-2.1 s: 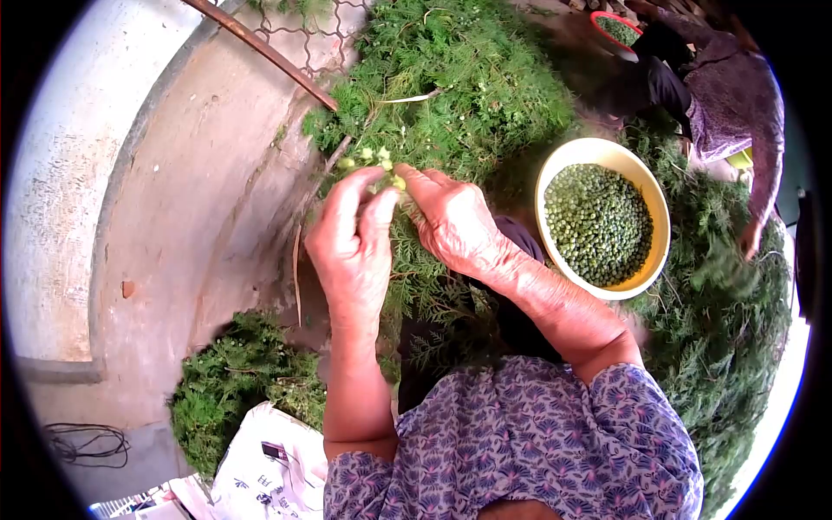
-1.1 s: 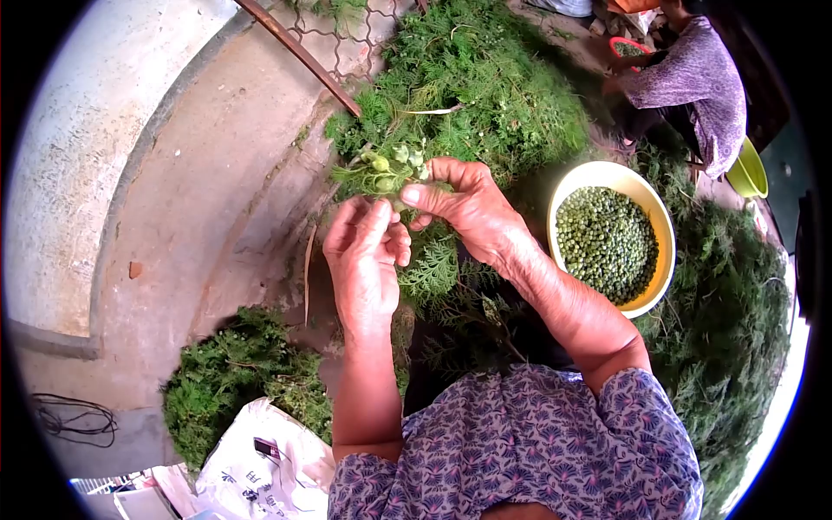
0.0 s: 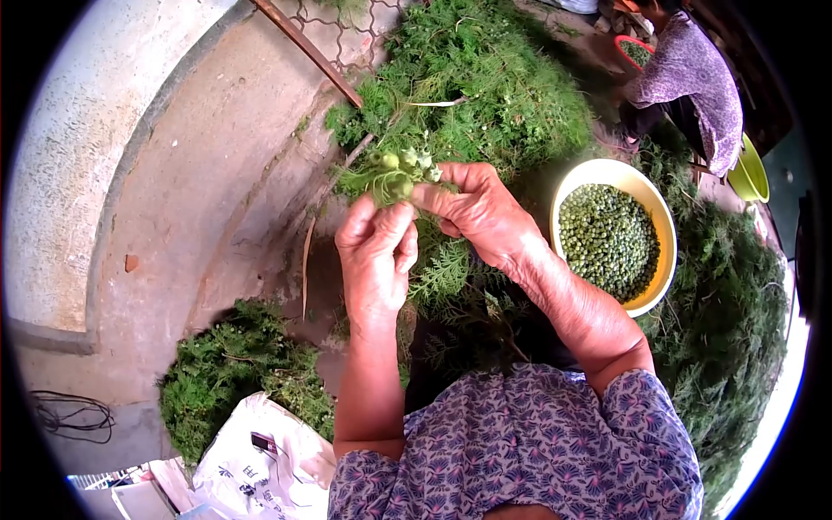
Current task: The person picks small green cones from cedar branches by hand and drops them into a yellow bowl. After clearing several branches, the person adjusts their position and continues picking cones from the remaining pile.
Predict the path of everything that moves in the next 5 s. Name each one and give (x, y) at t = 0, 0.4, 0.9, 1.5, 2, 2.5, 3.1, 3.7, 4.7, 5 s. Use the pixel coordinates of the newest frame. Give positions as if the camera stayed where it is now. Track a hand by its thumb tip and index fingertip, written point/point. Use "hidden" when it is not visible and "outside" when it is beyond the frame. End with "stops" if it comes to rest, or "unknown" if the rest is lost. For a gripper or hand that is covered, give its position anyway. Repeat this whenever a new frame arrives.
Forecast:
cedar branch with green cones: (433, 253) (424, 253) (415, 256) (405, 261) (405, 263) (405, 270) (404, 254) (398, 254) (407, 258) (411, 264)
handful of small green cones: hidden (359, 249) hidden hidden hidden hidden (321, 244) (324, 238) (331, 235) (333, 235)
left hand: (397, 206)/(401, 191) (336, 221)/(344, 204) (373, 205)/(375, 201) (351, 202)/(348, 193) (345, 197)/(362, 203) (386, 207)/(374, 189) (306, 203)/(318, 196) (314, 190)/(330, 187) (356, 201)/(361, 200) (321, 201)/(333, 205)
right hand: (411, 194)/(411, 195) (401, 188)/(394, 189) (388, 203)/(384, 200) (385, 224)/(393, 210) (389, 225)/(394, 221) (399, 223)/(403, 217) (395, 209)/(393, 190) (387, 199)/(383, 198) (376, 210)/(378, 217) (388, 197)/(383, 199)

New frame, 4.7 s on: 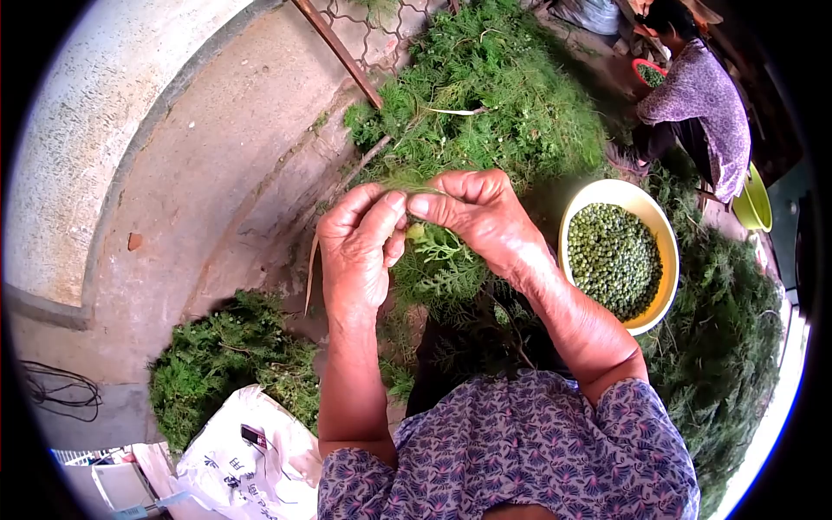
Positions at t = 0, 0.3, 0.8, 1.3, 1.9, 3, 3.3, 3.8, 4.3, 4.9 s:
cedar branch with green cones: (435, 257) (441, 264) (448, 259) (449, 259) (455, 252) (437, 228) (437, 228) (439, 259) (432, 252) (446, 255)
handful of small green cones: (365, 228) (367, 227) hidden hidden (410, 228) (618, 220) hidden hidden hidden hidden
left hand: (395, 196)/(398, 196) (360, 192)/(371, 198) (414, 209)/(411, 196) (414, 206)/(410, 196) (388, 182)/(410, 179) (514, 239)/(505, 218) (405, 235)/(413, 223) (391, 288)/(401, 291) (387, 243)/(388, 238) (389, 226)/(398, 234)
right hand: (414, 206)/(414, 214) (430, 194)/(423, 197) (436, 180)/(432, 185) (428, 189)/(423, 197) (422, 165)/(416, 169) (640, 201)/(621, 208) (659, 227)/(654, 226) (474, 266)/(473, 251) (472, 347)/(457, 337) (457, 302)/(448, 295)

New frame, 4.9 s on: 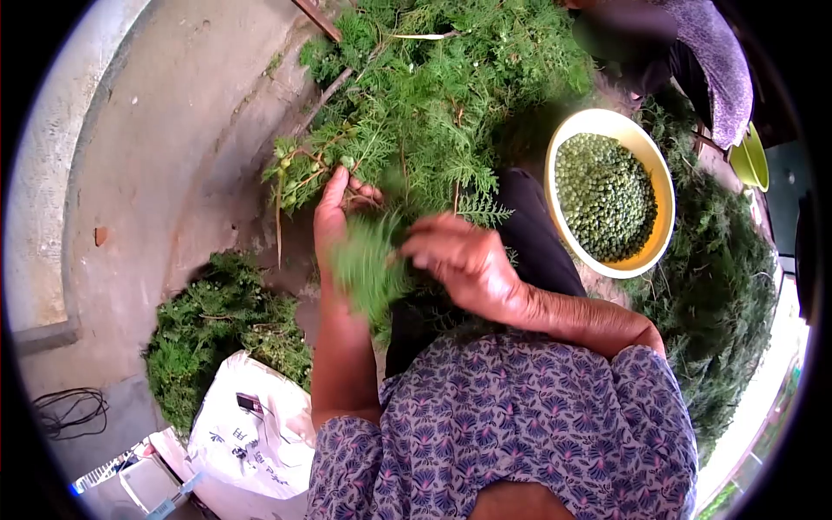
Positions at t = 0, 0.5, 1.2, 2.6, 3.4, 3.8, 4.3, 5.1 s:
cedar branch with green cones: (403, 201) (386, 215) (387, 215) (399, 211) (374, 216) (381, 220) (379, 219) (433, 228)
left hand: (340, 169)/(353, 176) (360, 172)/(343, 155) (299, 186)/(324, 201) (362, 180)/(358, 181) (389, 196)/(381, 162) (387, 211)/(377, 168) (386, 219)/(371, 180) (370, 240)/(367, 223)
right hand: (426, 256)/(413, 249) (373, 174)/(370, 144) (450, 137)/(442, 135) (447, 100)/(440, 87) (416, 152)/(392, 150) (397, 150)/(391, 145) (390, 130)/(381, 133) (454, 188)/(447, 196)

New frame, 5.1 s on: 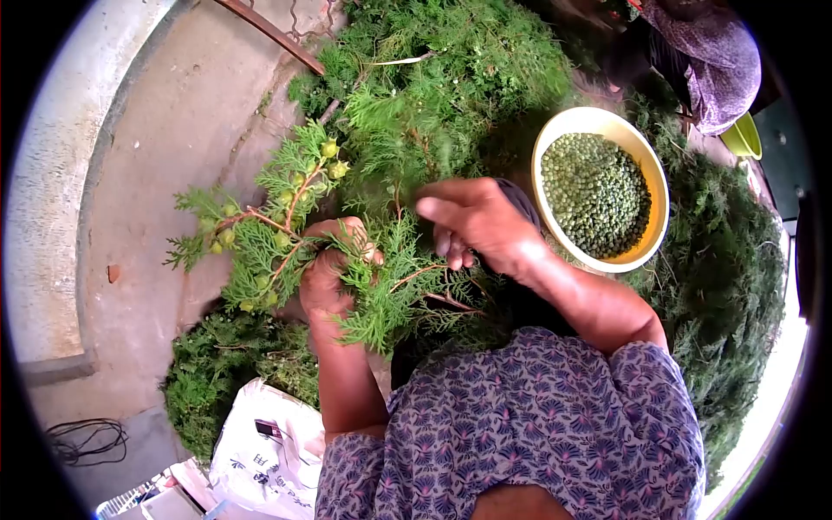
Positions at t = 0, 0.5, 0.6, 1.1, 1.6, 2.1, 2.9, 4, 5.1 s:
cedar branch with green cones: (390, 240) (375, 225) (370, 227) (379, 210) (377, 219) (366, 224) (371, 234) (376, 218) (382, 218)
left hand: (349, 257)/(347, 243) (322, 215)/(333, 212) (328, 212)/(330, 210) (361, 217)/(347, 199) (376, 215)/(374, 201) (321, 221)/(318, 214) (328, 201)/(347, 196) (386, 216)/(398, 219) (414, 231)/(408, 247)
right hand: (421, 204)/(420, 212) (391, 213)/(390, 214) (391, 218)/(388, 214) (396, 208)/(395, 205) (393, 224)/(392, 217) (380, 237)/(381, 226) (386, 211)/(366, 237) (390, 194)/(392, 172) (401, 204)/(408, 205)

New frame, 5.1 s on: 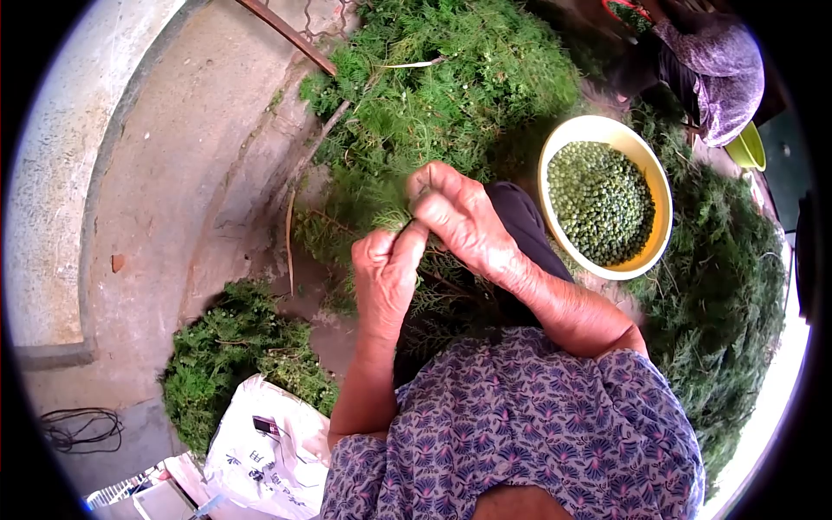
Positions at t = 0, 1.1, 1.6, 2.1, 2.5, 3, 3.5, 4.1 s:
cedar branch with green cones: (390, 214) (405, 229) (416, 238) (402, 238) (402, 237) (388, 200) (392, 170) (436, 194)
left hand: (421, 228)/(414, 244) (489, 266)/(491, 239) (494, 291)/(502, 267) (488, 313)/(491, 294) (493, 334)/(472, 306) (316, 176)/(336, 161) (306, 141)/(314, 139) (417, 203)/(401, 192)
right hand: (409, 201)/(416, 203) (656, 187)/(653, 181) (507, 172)/(495, 160) (435, 236)/(454, 179) (454, 253)/(462, 212) (431, 202)/(459, 160) (473, 162)/(474, 132) (476, 126)/(472, 115)

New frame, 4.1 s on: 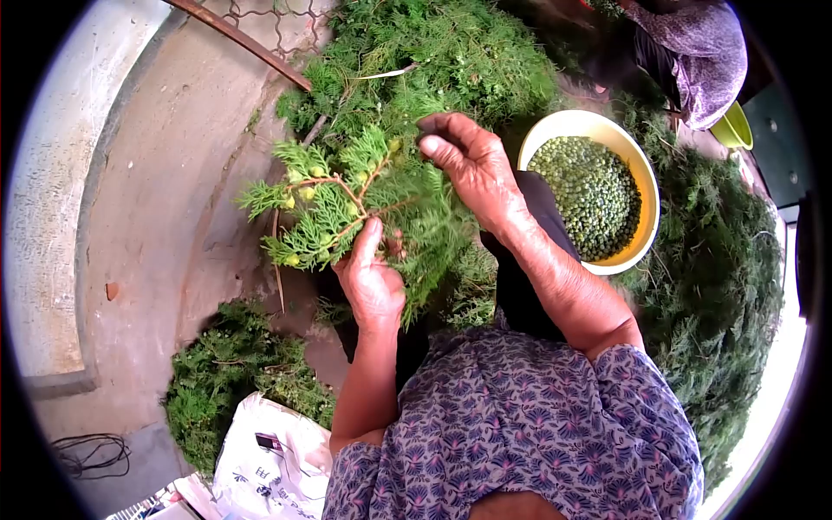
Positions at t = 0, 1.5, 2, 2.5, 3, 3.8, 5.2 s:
cedar branch with green cones: (390, 214) (477, 246) (491, 252) (490, 250) (485, 255) (481, 270) (481, 268)
left hand: (373, 225)/(359, 214) (457, 254)/(459, 228) (467, 227)/(473, 226) (468, 230)/(463, 222) (469, 233)/(456, 208) (469, 237)/(460, 221) (463, 230)/(448, 216)
right hand: (423, 141)/(422, 129) (536, 161)/(533, 162) (562, 156)/(556, 157) (507, 213)/(488, 208) (505, 213)/(487, 215) (490, 231)/(482, 226) (573, 169)/(572, 152)

